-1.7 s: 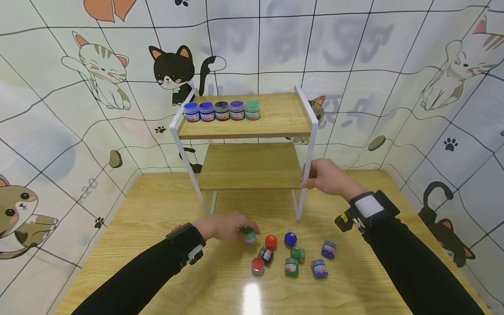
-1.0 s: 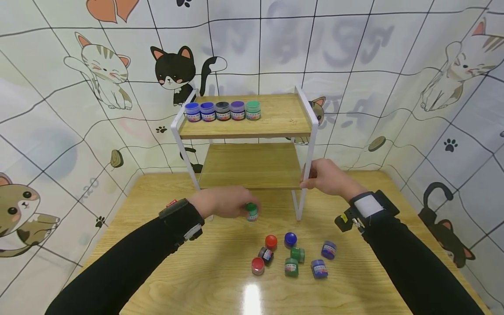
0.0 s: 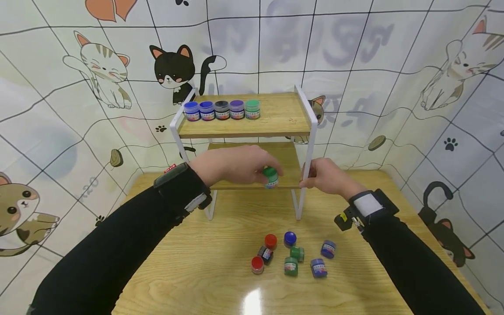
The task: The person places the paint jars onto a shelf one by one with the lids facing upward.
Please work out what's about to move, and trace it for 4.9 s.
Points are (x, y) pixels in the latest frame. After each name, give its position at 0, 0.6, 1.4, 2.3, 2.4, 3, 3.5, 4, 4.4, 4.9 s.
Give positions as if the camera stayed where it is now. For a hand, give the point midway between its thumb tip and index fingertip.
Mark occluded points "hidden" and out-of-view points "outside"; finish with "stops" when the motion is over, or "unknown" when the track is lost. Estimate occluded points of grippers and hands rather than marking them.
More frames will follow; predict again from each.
green paint jar: (271, 178) (282, 143) (276, 107) (270, 110) stops
left hand: (278, 181) (289, 146) (284, 105) (280, 107) (279, 107) (284, 105) (280, 127) (281, 165) (278, 195) (273, 222)

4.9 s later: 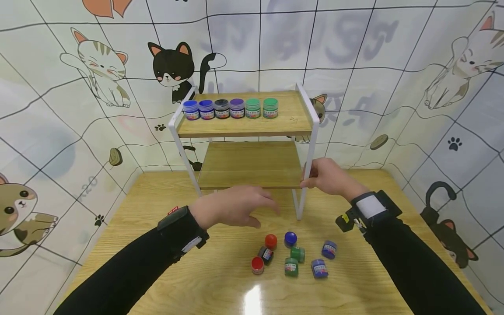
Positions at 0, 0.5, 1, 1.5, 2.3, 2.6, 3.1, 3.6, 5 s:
red paint jar: (257, 265) (257, 265) (257, 267) (258, 263) (249, 257) (249, 252) (249, 245) (249, 245) (256, 234)
left hand: (273, 223) (266, 248) (269, 256) (263, 265) (252, 255) (254, 250) (256, 247) (255, 244) (265, 234)

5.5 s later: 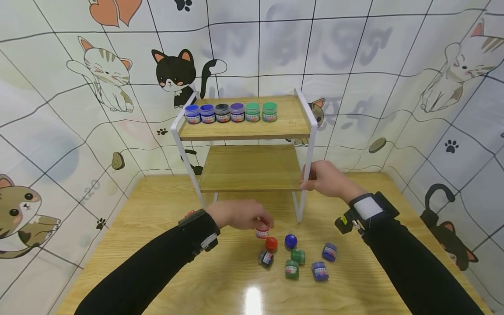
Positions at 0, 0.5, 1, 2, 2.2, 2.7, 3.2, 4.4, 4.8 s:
red paint jar: (262, 229) (271, 217) (283, 197) (290, 130) (289, 122) (286, 112) stops
left hand: (272, 229) (281, 218) (294, 198) (301, 127) (300, 120) (297, 109) (297, 108) (300, 127) (299, 156)

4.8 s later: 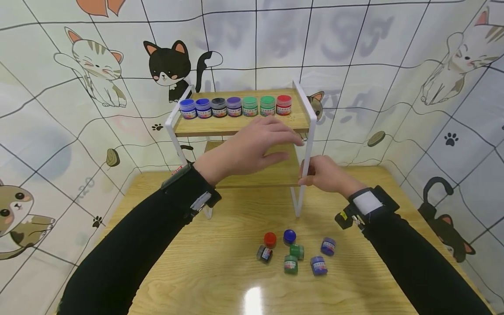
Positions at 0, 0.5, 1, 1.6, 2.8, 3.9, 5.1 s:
black paint jar: (265, 254) (265, 254) (265, 254) (265, 254) (265, 254) (262, 251) (255, 243)
left hand: (299, 152) (290, 186) (278, 209) (270, 243) (268, 255) (263, 254) (262, 246)

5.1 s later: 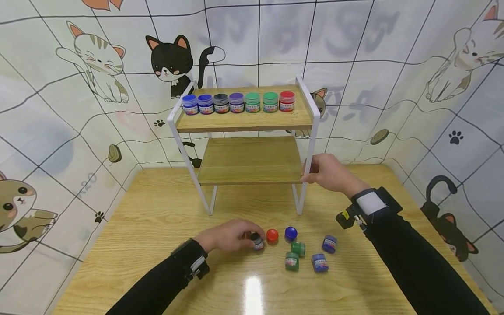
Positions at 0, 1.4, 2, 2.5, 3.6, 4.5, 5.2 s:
black paint jar: (257, 241) (248, 224) (246, 207) (239, 191) (217, 168) (212, 169) hidden
left hand: (264, 243) (256, 223) (254, 205) (247, 189) (219, 167) (212, 166) (211, 166)

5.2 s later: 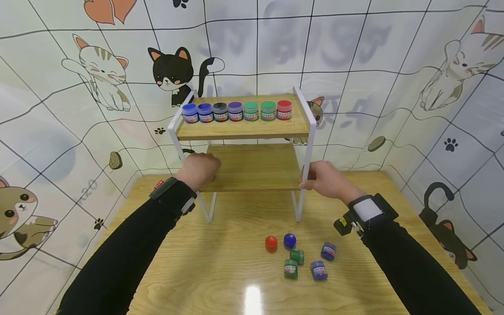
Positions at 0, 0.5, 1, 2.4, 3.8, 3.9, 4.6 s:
left hand: (211, 172) (225, 174) (247, 196) (276, 244) stops

